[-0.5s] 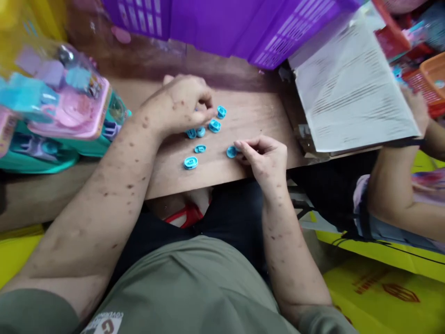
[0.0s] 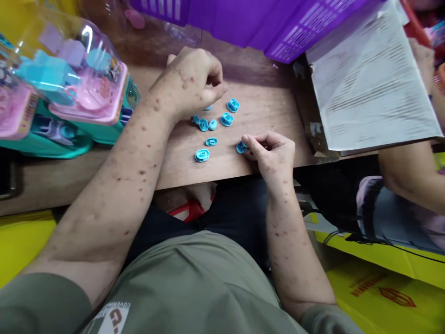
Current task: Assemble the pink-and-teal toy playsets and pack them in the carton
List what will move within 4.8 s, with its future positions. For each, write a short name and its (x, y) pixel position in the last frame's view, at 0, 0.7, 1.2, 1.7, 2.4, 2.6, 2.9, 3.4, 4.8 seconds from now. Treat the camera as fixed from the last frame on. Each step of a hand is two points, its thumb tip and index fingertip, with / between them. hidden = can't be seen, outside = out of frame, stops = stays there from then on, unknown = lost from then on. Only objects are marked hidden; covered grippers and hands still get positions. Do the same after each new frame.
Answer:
small blue plastic disc: (241, 147) (244, 140) (244, 140) (244, 140) (244, 140) (244, 140) (237, 145) (214, 140) hidden
handful of blue plastic discs: hidden hidden hidden hidden hidden outside (189, 131) (175, 131) (159, 144)
left hand: (227, 94)/(221, 92) (192, 100)/(203, 99) unknown
right hand: (241, 134)/(247, 143) (256, 133)/(256, 124) (248, 137)/(252, 123) (249, 144)/(260, 120) (249, 142)/(251, 126) (249, 142)/(247, 130) (231, 149)/(230, 134) (208, 140)/(201, 125) (172, 161)/(139, 117)

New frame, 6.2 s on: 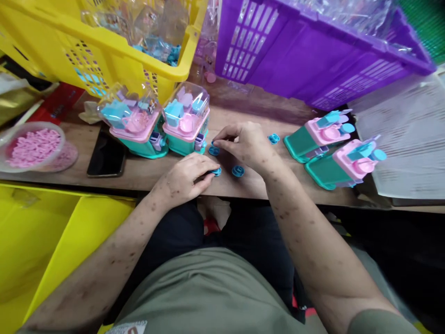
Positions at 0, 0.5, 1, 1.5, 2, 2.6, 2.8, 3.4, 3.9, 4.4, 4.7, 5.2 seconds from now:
left hand: (212, 174)/(222, 170) (212, 174)/(219, 172) (211, 174)/(217, 171) (211, 173)/(217, 170) (211, 173)/(216, 171) (209, 171)/(214, 172) (209, 172)/(213, 173) (237, 147)/(244, 149) (247, 145)/(246, 148) (242, 141)/(245, 144) (239, 144)/(241, 147) (240, 143)/(238, 145)
right hand: (218, 143)/(214, 144) (217, 145)/(213, 147) (216, 149)/(209, 153) (231, 145)/(223, 140) (225, 137)/(216, 136) (228, 154)/(224, 152) (226, 156)/(225, 156) (251, 152)/(245, 143) (283, 153)/(281, 141) (289, 161)/(286, 152) (289, 161)/(286, 153) (293, 161)/(288, 153)

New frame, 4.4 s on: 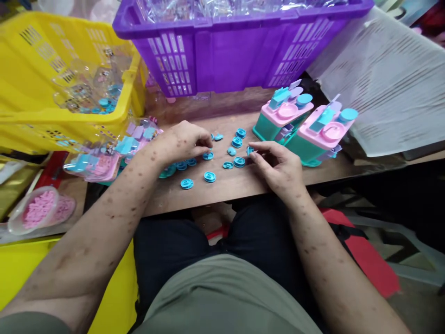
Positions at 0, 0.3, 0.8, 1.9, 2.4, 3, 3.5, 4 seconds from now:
handful of blue plastic discs: hidden hidden hidden hidden hidden (224, 166) (220, 166) (213, 176)
left hand: (205, 149)/(210, 150) (206, 151)/(209, 153) (206, 150)/(206, 152) (206, 132)/(208, 132) (203, 145)/(204, 140) (195, 179)/(200, 154) (216, 160)/(216, 146) (194, 158)/(203, 153)
right hand: (249, 154)/(247, 146) (248, 154)/(247, 146) (249, 154)/(248, 145) (246, 152)/(242, 143) (238, 134)/(229, 127) (228, 179)/(229, 150) (216, 192)/(217, 152) (207, 182)/(203, 170)

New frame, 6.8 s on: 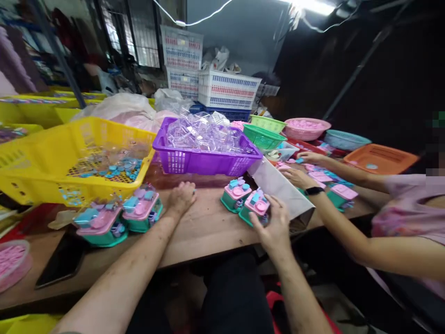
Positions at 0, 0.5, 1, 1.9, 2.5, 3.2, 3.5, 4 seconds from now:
pink-and-teal toy playset: (236, 195) (235, 195) (200, 225) (201, 224) (202, 224) (202, 224) (200, 223) (204, 223)
pink-and-teal toy playset: (255, 209) (252, 208) (205, 216) stops
clear plastic cover: hidden hidden hidden (219, 139) (198, 209) (190, 219) stops
left hand: (195, 193)/(194, 190) (233, 209)/(228, 186) (203, 246)/(189, 205) (206, 250)/(190, 206) stops
right hand: (251, 211)/(263, 195) (247, 213)/(258, 204) (226, 188)/(228, 177) (203, 152)/(217, 153) (189, 222)/(186, 195) (192, 233)/(174, 212) (180, 231)/(175, 217) (189, 212)/(172, 201)

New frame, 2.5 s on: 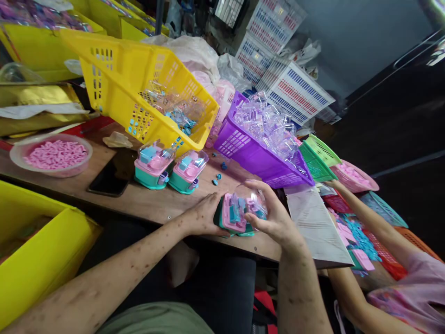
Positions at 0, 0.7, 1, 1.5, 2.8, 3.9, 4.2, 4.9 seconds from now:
pink-and-teal toy playset: (233, 214) (232, 214) (230, 212) (234, 214) (220, 200) (218, 195) stops
pink-and-teal toy playset: (256, 212) (256, 212) (256, 212) (256, 212) (256, 212) (257, 221) stops
clear plastic cover: (250, 204) (238, 209) (235, 208) (235, 208) (223, 195) (223, 189) stops
clear plastic cover: hidden hidden hidden hidden hidden (332, 140) (287, 201) (271, 214)
left hand: (229, 238)/(231, 194) (230, 237)/(232, 193) (229, 236)/(233, 194) (230, 238)/(233, 194) (208, 213)/(215, 184) (244, 235)/(249, 198) (248, 239)/(253, 200) (249, 244)/(254, 205)
right hand: (242, 213)/(246, 185) (234, 222)/(228, 195) (225, 214)/(225, 199) (240, 202)/(228, 183) (237, 185)/(240, 166) (348, 127)/(339, 120) (291, 191)/(281, 182) (265, 208)/(261, 193)

